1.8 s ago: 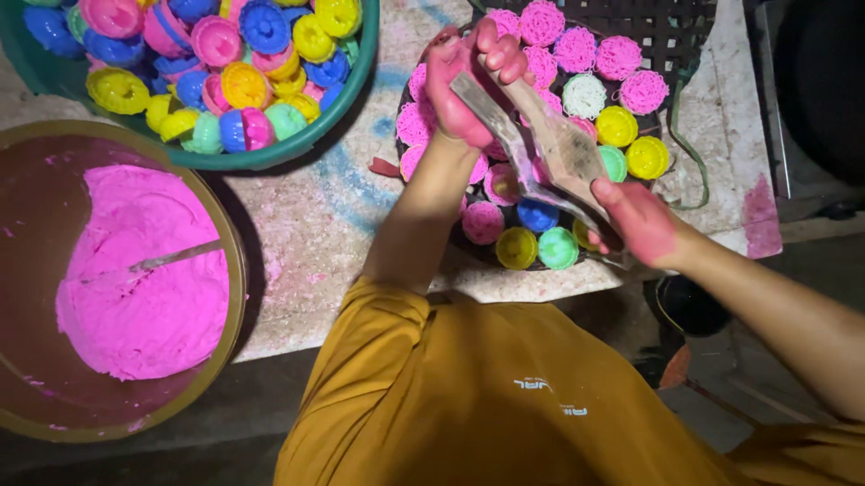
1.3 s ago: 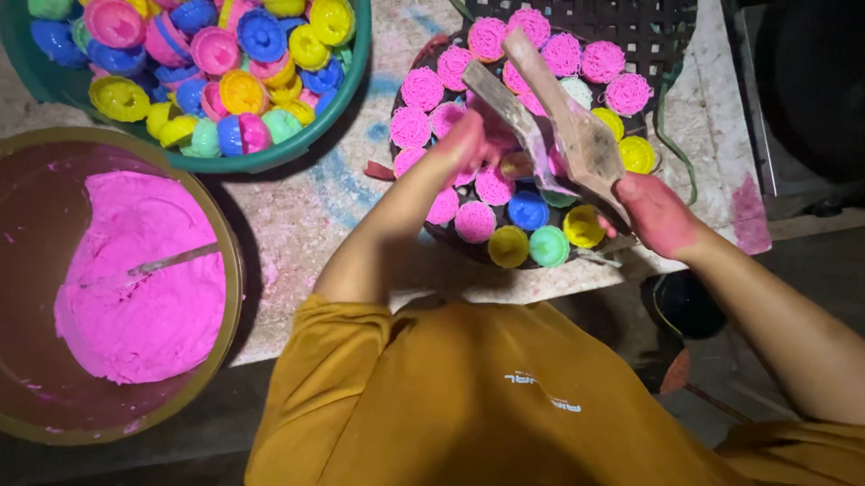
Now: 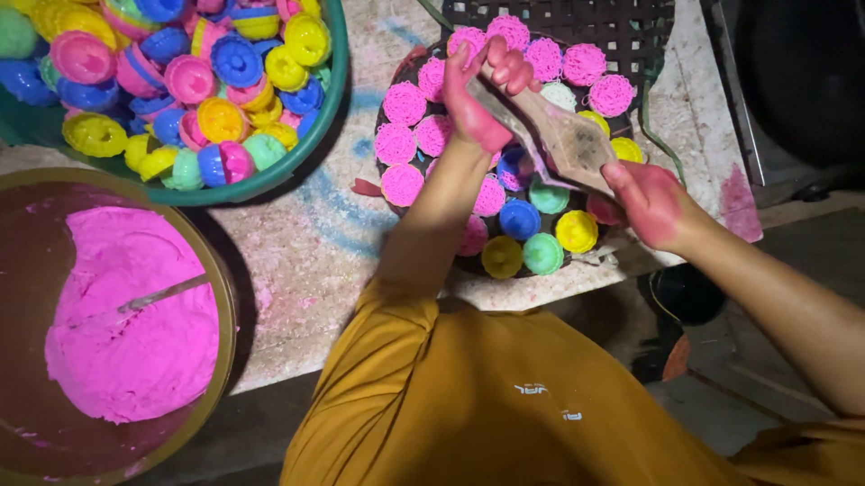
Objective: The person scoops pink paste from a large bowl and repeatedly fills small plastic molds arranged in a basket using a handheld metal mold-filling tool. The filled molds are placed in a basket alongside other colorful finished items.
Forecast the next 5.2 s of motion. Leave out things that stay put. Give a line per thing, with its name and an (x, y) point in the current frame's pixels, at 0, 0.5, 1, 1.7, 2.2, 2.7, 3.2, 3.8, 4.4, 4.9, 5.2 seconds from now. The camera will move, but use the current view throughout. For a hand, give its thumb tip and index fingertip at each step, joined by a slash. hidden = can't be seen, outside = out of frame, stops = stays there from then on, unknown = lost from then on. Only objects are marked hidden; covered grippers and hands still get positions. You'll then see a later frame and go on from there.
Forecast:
wooden hand press with brass nozzle: (557, 138) (563, 137) (568, 125) (580, 116) (652, 121) outside outside outside outside outside outside
long narrow metal spatula: (165, 293) (165, 293) (165, 293) (165, 293) (165, 293) (165, 293) (165, 293) (96, 286) (98, 263) (88, 313) (81, 347)
left hand: (464, 43)/(489, 65) (468, 40)/(495, 62) (471, 20)/(497, 45) (509, 90)/(532, 112) (522, 203)/(533, 149) outside outside outside outside outside outside
right hand: (610, 166)/(612, 196) (615, 162)/(609, 196) (612, 150)/(611, 181) (626, 152)/(627, 175) (682, 190)/(661, 169) outside/(596, 470) outside (61, 326)/(39, 322) (52, 301)/(48, 281) outside/(4, 355) (2, 403)/outside

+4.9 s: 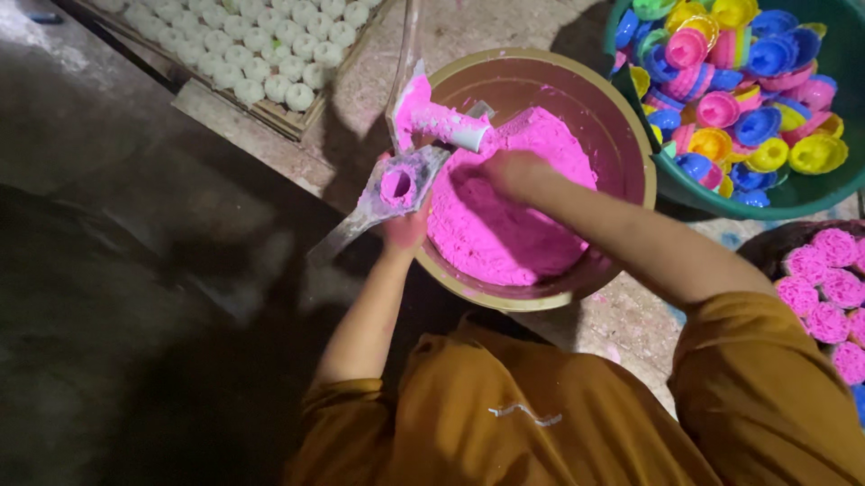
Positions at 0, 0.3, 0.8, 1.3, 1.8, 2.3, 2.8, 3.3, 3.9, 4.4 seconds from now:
wooden hand press with brass nozzle: (406, 155) (412, 149) (628, 262) (600, 233) (614, 230) (606, 241) (571, 182) (597, 169) (567, 109) outside
long narrow metal spatula: (513, 209) (499, 227) (680, 263) (693, 294) (659, 257) (665, 266) (679, 198) (653, 196) (585, 252) (569, 227)
left hand: (430, 189)/(398, 158) (428, 175)/(401, 146) (626, 265)/(634, 233) (616, 237)/(621, 216) (621, 215)/(629, 197) (618, 241)/(628, 196) (607, 193)/(596, 146) (623, 187)/(631, 110) (560, 171)/(559, 170) outside
right hand: (486, 185)/(469, 182) (525, 242)/(507, 226) (767, 304)/(739, 277) (861, 389)/(841, 364) (729, 325)/(732, 293) (755, 345)/(743, 291) (785, 297)/(801, 243) (685, 269)/(692, 231) (639, 285)/(644, 239) outside

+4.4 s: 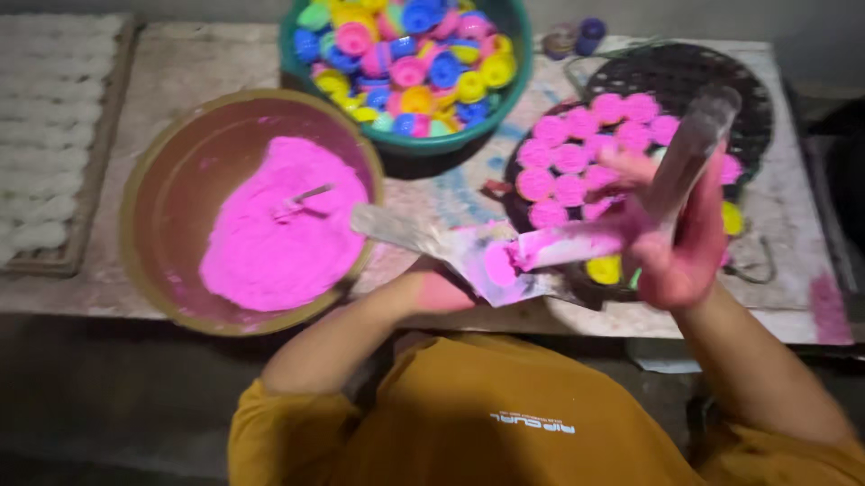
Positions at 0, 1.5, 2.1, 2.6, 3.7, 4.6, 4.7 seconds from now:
wooden hand press with brass nozzle: (541, 250) outside (751, 208) (750, 217) (641, 197) (632, 181) (631, 182)
round dark woven tray of molds: (615, 196) (638, 203) (631, 187) (624, 191) (630, 199) stops
left hand: (504, 281)/(526, 260) (537, 236)/(518, 208) (531, 188)/(528, 158) (605, 277)/(609, 220) (565, 134)/(578, 129) (567, 113)/(581, 115) (565, 113)/(582, 117)
right hand: (624, 245)/(683, 137) (799, 315)/(809, 275) (719, 274)/(709, 236) (712, 279)/(710, 242) (690, 218)/(673, 263) (675, 206)/(656, 229) (674, 203)/(655, 232)

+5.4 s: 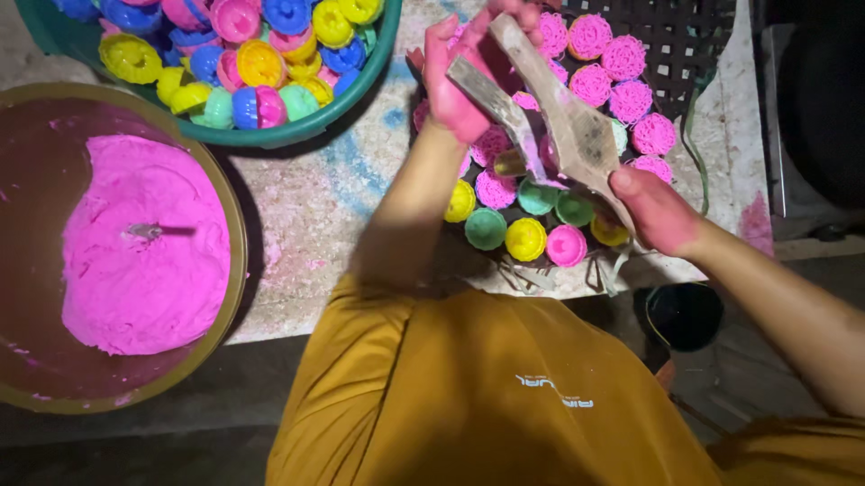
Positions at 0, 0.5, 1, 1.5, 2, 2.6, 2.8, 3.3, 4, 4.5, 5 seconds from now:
wooden hand press with brass nozzle: (565, 138) (618, 127) (614, 182) (608, 161) (611, 156) (609, 152) (620, 139) (648, 127) outside outside (29, 370)
long narrow metal spatula: (145, 232) (145, 232) (145, 232) (145, 232) (145, 232) (145, 232) (145, 232) (145, 232) (145, 232) (145, 232) (96, 227)
left hand: (452, 32)/(501, 34) (469, 191)/(496, 152) (534, 50)/(574, 72) (533, 49)/(552, 79) (541, 39)/(556, 73) (544, 27)/(557, 60) (555, 18)/(570, 50) (551, 179)/(565, 128) outside/(535, 453) outside (77, 413)/(107, 400)
right hand: (620, 169)/(590, 198) (664, 174)/(616, 184) (670, 196)/(628, 234) (654, 190)/(642, 217) (657, 183)/(650, 220) (657, 177)/(653, 213) (662, 169)/(655, 202) (689, 180)/(664, 200) outside/(621, 455) outside outside

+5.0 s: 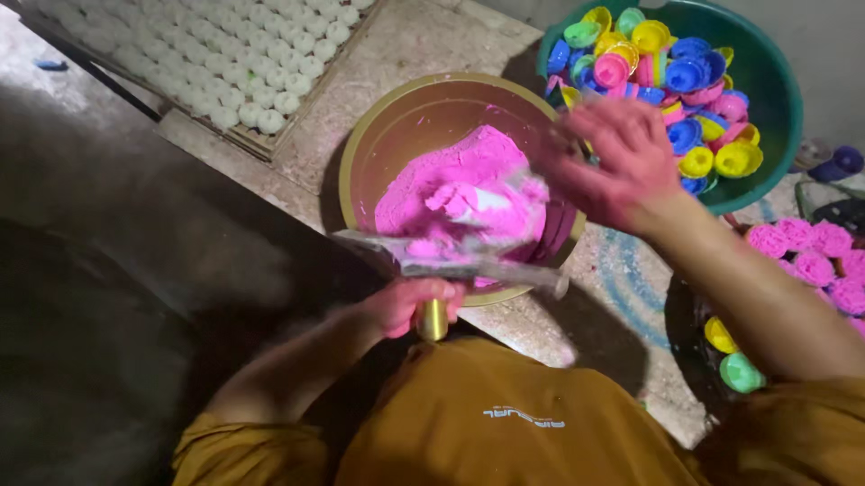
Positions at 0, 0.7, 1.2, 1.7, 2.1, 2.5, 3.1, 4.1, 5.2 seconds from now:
wooden hand press with brass nozzle: (453, 243) (430, 217) (398, 166) (466, 214) (448, 208) (430, 187) (420, 166) (408, 126) outside
long narrow metal spatula: (538, 201) (569, 170) (549, 230) (494, 234) (496, 198) (508, 201) (510, 168) (511, 199) (524, 221)
left hand: (446, 289)/(458, 297) (426, 259)/(440, 240) (426, 197)/(419, 182) (482, 223)/(485, 186) (460, 213)/(457, 192) (437, 195)/(431, 152) (434, 159)/(414, 108) (432, 160)/(428, 149) outside
right hand: (555, 168)/(558, 150) (619, 187)/(601, 166) (579, 242)/(560, 224) (532, 241)/(507, 220) (557, 216)/(515, 183) (568, 218)/(536, 187) (556, 184)/(537, 159) (528, 219)/(515, 188) outside

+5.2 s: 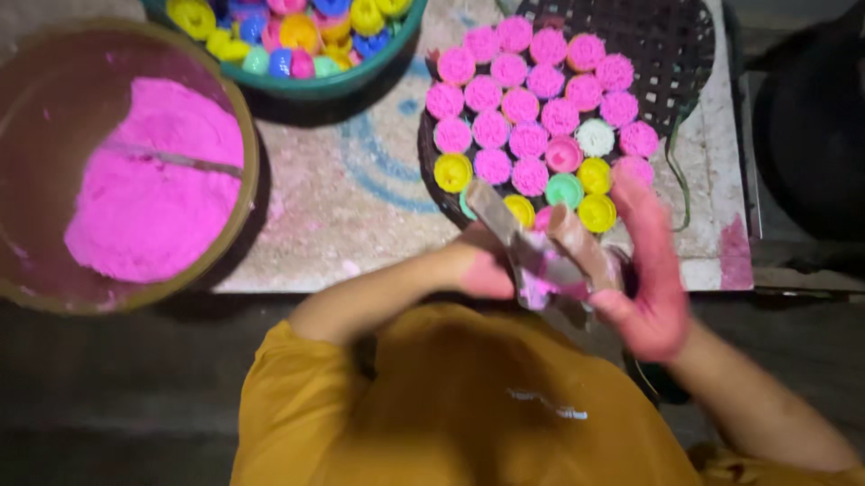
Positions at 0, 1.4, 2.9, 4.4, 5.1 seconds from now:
wooden hand press with brass nozzle: (551, 263) (529, 185) (501, 131) (532, 158) (518, 153)
left hand: (552, 282)/(564, 262) (415, 82)/(495, 34) (406, 43)/(430, 45) (420, 97)/(463, 79) (413, 90)/(439, 105)
right hand: (599, 293)/(643, 204) (594, 206)/(548, 243) (550, 157)/(543, 202) (595, 174)/(557, 207) (562, 162)/(583, 198)

